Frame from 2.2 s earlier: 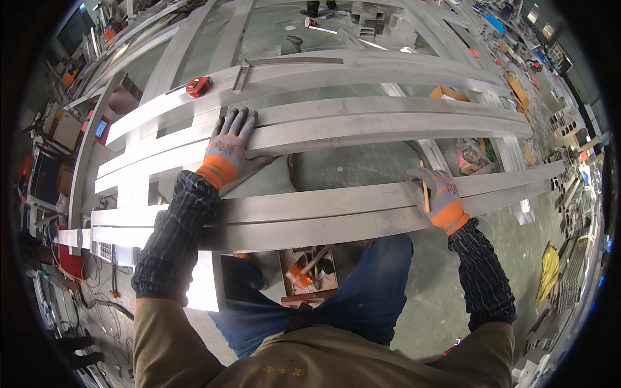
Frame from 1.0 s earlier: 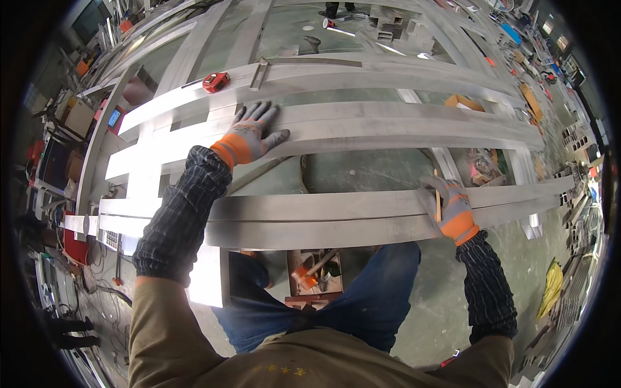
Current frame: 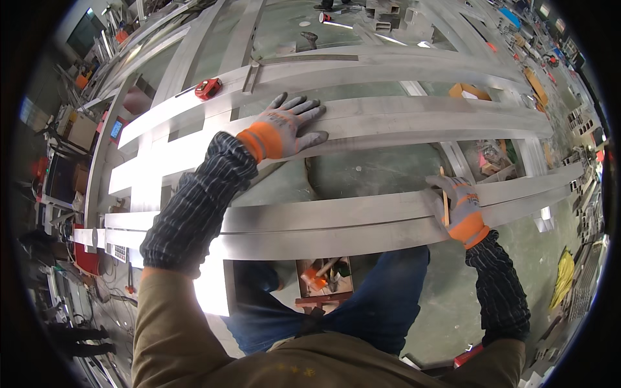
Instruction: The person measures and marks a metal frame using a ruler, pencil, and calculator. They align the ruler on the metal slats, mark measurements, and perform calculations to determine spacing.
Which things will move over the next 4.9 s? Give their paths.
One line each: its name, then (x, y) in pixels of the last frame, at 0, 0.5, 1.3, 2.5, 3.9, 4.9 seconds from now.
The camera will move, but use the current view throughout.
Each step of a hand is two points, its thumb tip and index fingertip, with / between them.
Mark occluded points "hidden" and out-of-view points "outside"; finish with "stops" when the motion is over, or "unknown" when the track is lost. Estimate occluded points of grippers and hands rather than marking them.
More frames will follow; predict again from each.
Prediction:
wooden pencil: (445, 199) (445, 199) (446, 201) (425, 196) (417, 78) (413, 267)
long aluminum tube: (335, 106) (334, 106) (332, 107) (379, 100) (378, 80) (430, 243)
right hand: (434, 200)/(433, 181) (433, 201)/(432, 182) (435, 200)/(431, 182) (413, 199)/(420, 181) (405, 101)/(415, 69) (391, 292)/(411, 243)

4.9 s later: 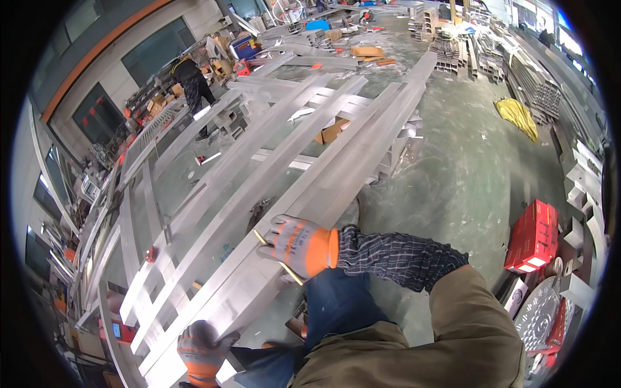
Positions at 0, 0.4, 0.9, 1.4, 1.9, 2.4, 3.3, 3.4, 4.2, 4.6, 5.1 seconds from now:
wooden pencil: (278, 257) (301, 256) (306, 246) (302, 246) (307, 239) (349, 246) hidden hidden hidden hidden (346, 232)
long aluminum tube: (286, 238) (306, 244) (281, 277) (292, 260) (292, 254) (300, 257) (301, 271) (306, 274) (253, 299) (221, 320) (285, 259)
left hand: (235, 340)/(203, 329) (265, 334)/(230, 323) (265, 321)/(234, 310) (259, 315)/(228, 303) (255, 312)/(226, 293) (256, 313)/(227, 295) (263, 335)/(234, 317) (265, 336)/(237, 319) (268, 322)/(243, 304) (268, 313)/(241, 300) (232, 299)/(211, 269)
right hand: (281, 280)/(262, 247) (303, 274)/(284, 250) (308, 266)/(288, 239) (301, 264)/(283, 238) (299, 258)/(289, 225) (328, 241)/(342, 219) (334, 233)/(331, 234) (341, 238)/(336, 237) (357, 232)/(350, 225) (341, 211)/(341, 203) (332, 226)/(326, 226)

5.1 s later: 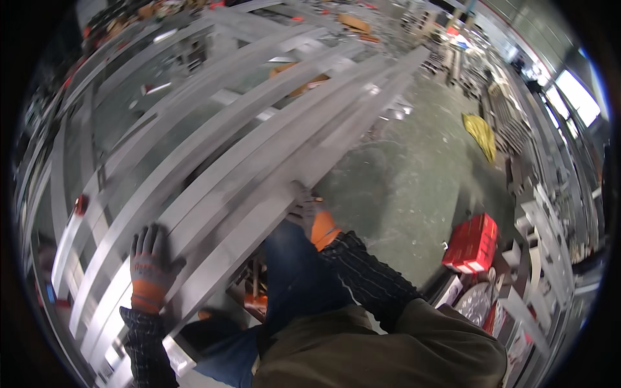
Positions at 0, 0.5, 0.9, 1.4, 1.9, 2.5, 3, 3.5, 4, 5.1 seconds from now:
wooden pencil: (316, 200) (314, 201) (312, 202) (310, 204) (313, 202) (262, 225) (213, 247) (218, 238) (214, 239) (238, 216)
long aluminum tube: (257, 225) (280, 204) (272, 212) (276, 207) (276, 209) (197, 281) (166, 321) (153, 331) (146, 340) (147, 337)
long aluminum tube: (228, 196) (249, 180) (248, 185) (249, 183) (254, 193) (182, 264) (151, 309) (140, 318) (132, 326) (134, 322)
left hand: (180, 265)/(157, 226) (178, 270)/(165, 226) (194, 255)/(181, 223) (219, 230)/(195, 208) (235, 256)/(206, 215) (206, 334)/(156, 313) (163, 358)/(131, 364) (107, 377)/(107, 376) (110, 380)/(106, 375) (113, 373)/(110, 370)
right hand: (304, 191)/(295, 189) (293, 191)/(288, 185) (296, 189)/(295, 188) (302, 194)/(294, 190) (305, 190)/(294, 193) (356, 184)/(350, 165) (211, 260)/(192, 236) (216, 252)/(200, 227) (213, 250)/(198, 230) (232, 227)/(221, 205)

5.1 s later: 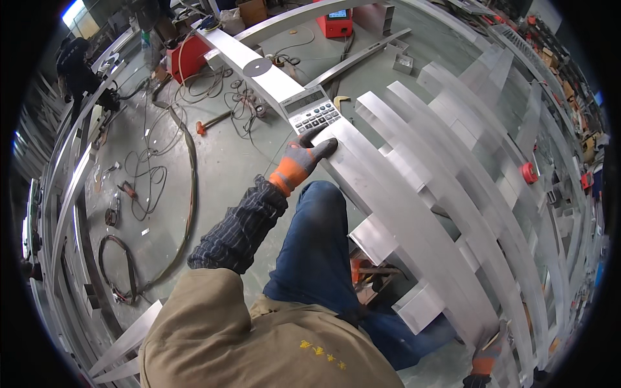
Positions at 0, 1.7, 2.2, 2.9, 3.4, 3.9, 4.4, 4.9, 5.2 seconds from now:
wooden pencil: (496, 336) (535, 194) (546, 199) (500, 311) (443, 294) (468, 288) stops
metal try square: hidden (553, 211) (562, 201) (557, 267) (314, 116) (329, 111) (333, 113) stops
long aluminum tube: (417, 247) (462, 303) (467, 309) (519, 328) (519, 328) (397, 236) (398, 238) (401, 242) (403, 244)
long aluminum tube: (435, 233) (476, 287) (481, 295) (528, 316) (528, 316) (412, 220) (414, 220) (418, 226) (420, 228)
left hand: (332, 144)/(325, 128) (392, 230)/(410, 199) (389, 227)/(408, 198) (433, 220)/(449, 171) (296, 138)/(304, 118) (321, 116)/(323, 116) (329, 119)/(327, 122) stops
right hand: (489, 330)/(503, 320) (529, 193)/(538, 195) (543, 199)/(551, 204) (492, 314)/(507, 276) (429, 281)/(437, 260) (435, 309)/(475, 265) stops

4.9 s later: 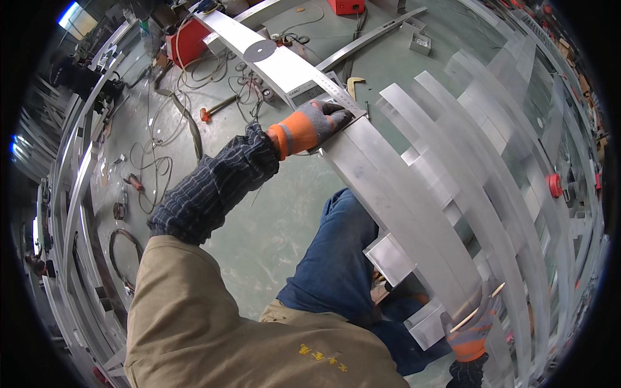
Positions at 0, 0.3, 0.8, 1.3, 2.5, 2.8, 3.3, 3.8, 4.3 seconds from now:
wooden pencil: (477, 308) (477, 308) (477, 307) (476, 304) (429, 363) (431, 371) (444, 368) (444, 370) (453, 376)
red tape measure: (554, 185) (554, 185) (554, 185) (554, 185) (554, 185) (554, 185) (554, 185) (540, 157) (551, 203)
metal try square: (355, 113) (356, 114) (357, 112) (355, 112) (495, 225) (492, 227) (496, 238) stops
long aluminum tube: (437, 233) (438, 233) (432, 230) (428, 228) (453, 258) stops
left hand: (348, 115)/(343, 116) (348, 118)/(343, 119) (350, 120)/(347, 120) (348, 118)/(349, 120) (471, 210)/(476, 206) (472, 202)/(476, 196) (547, 208)/(560, 169) (539, 164)/(544, 146) (553, 202)/(553, 196)
right hand: (444, 317)/(484, 285) (444, 320)/(485, 285) (444, 318)/(483, 284) (446, 316)/(481, 281) (414, 348)/(445, 344) (421, 358)/(449, 356) (431, 355)/(462, 354) (437, 360)/(459, 357) (447, 364)/(472, 362)

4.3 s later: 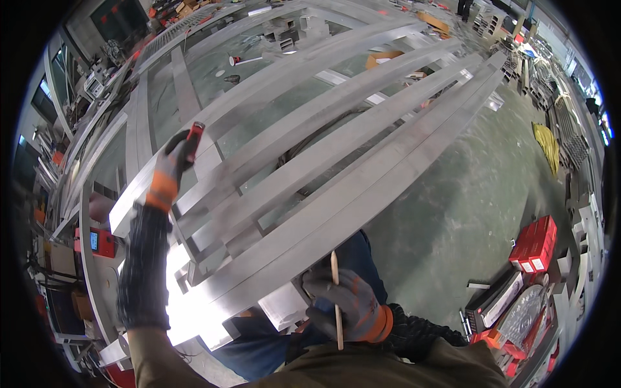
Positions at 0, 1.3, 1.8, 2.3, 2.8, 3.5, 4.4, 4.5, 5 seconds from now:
wooden pencil: (337, 300) (279, 356) (340, 254) (338, 252) (328, 253) (368, 216) (375, 208) (375, 210) (352, 219)
red tape measure: (194, 139) (269, 360) (292, 292) (299, 278) (295, 274) (315, 258) (323, 258) (322, 258) (324, 239)
left hand: (187, 144)/(191, 135) (263, 367)/(257, 357) (147, 361)/(150, 356) (151, 344)/(154, 342) (154, 344)/(160, 342) (153, 346)/(158, 342) (154, 342)/(158, 339) (153, 343)/(158, 340) (147, 343)/(150, 340)
right hand: (307, 314)/(309, 283) (275, 377)/(247, 347) (334, 259)/(313, 241) (329, 254)/(310, 244) (321, 255)/(302, 244) (364, 223)/(340, 210) (366, 217)/(355, 204) (368, 215)/(352, 203) (351, 228)/(328, 217)

